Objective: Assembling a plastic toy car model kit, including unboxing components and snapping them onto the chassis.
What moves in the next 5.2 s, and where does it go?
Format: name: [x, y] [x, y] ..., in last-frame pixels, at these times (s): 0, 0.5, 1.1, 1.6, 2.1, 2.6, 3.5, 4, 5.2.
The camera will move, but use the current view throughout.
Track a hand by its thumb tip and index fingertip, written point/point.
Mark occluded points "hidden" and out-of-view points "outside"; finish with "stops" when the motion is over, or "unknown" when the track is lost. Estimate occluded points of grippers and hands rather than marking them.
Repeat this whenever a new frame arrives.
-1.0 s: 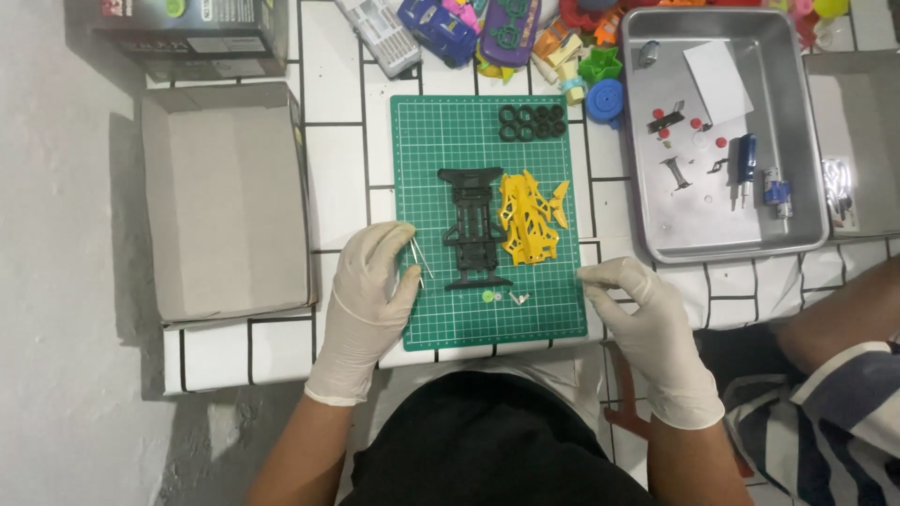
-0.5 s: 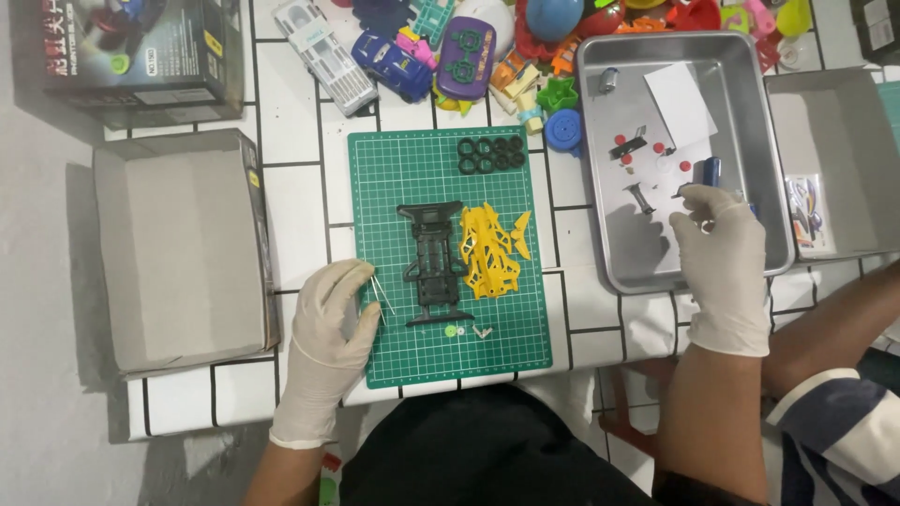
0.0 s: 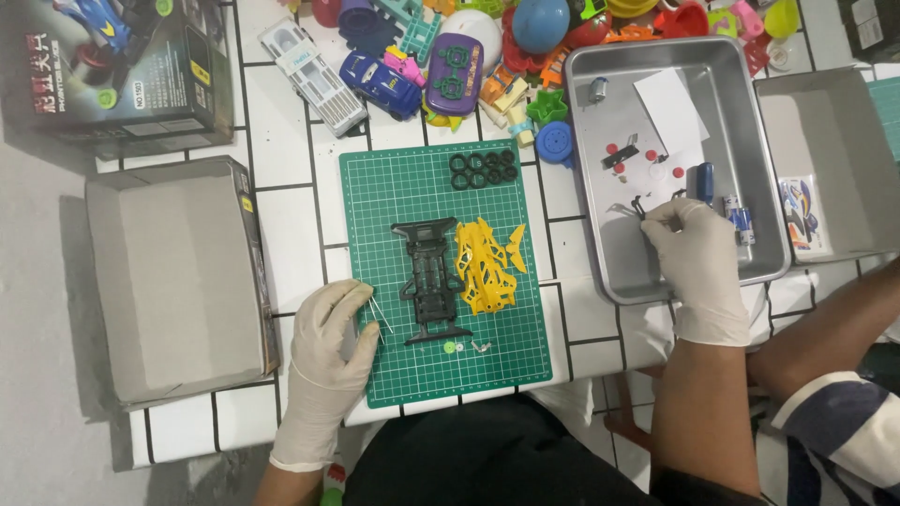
black plastic bracket with flared ends: [640, 209] [630, 184] hidden hidden [620, 159] [545, 158] [412, 156] [401, 160] [405, 179]
flat black plastic cover piece: [620, 156] [620, 156] [614, 160] [610, 158] [621, 165] [536, 169] [377, 176] stops
right hand: [653, 223]/[651, 228] [653, 171]/[634, 152] [647, 159]/[630, 155] [628, 156]/[620, 142] [630, 162]/[627, 144] [509, 200]/[494, 180] [428, 162]/[417, 149] [420, 174]/[412, 154] [659, 161]/[648, 157]

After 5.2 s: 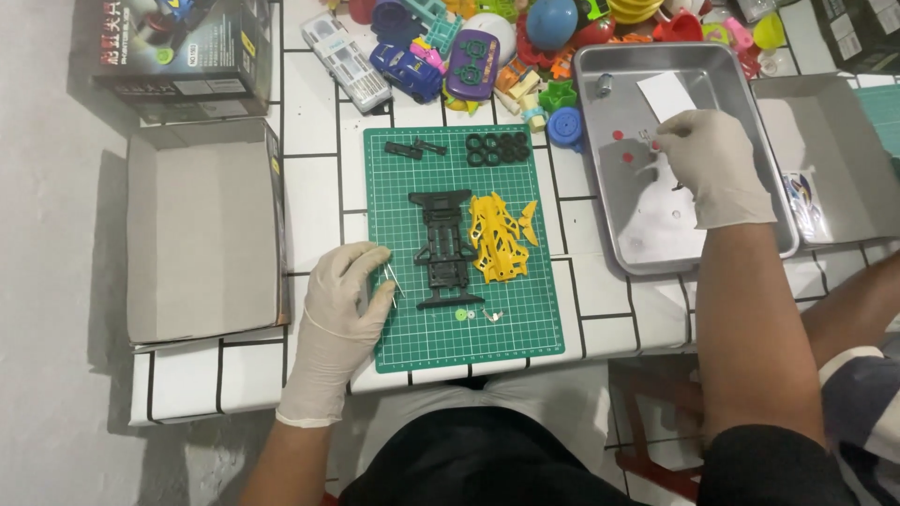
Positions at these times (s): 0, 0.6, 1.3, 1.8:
right hand: [667, 142]/[656, 141] [657, 126]/[651, 128] [495, 317]/[497, 309] [753, 193]/[754, 218]

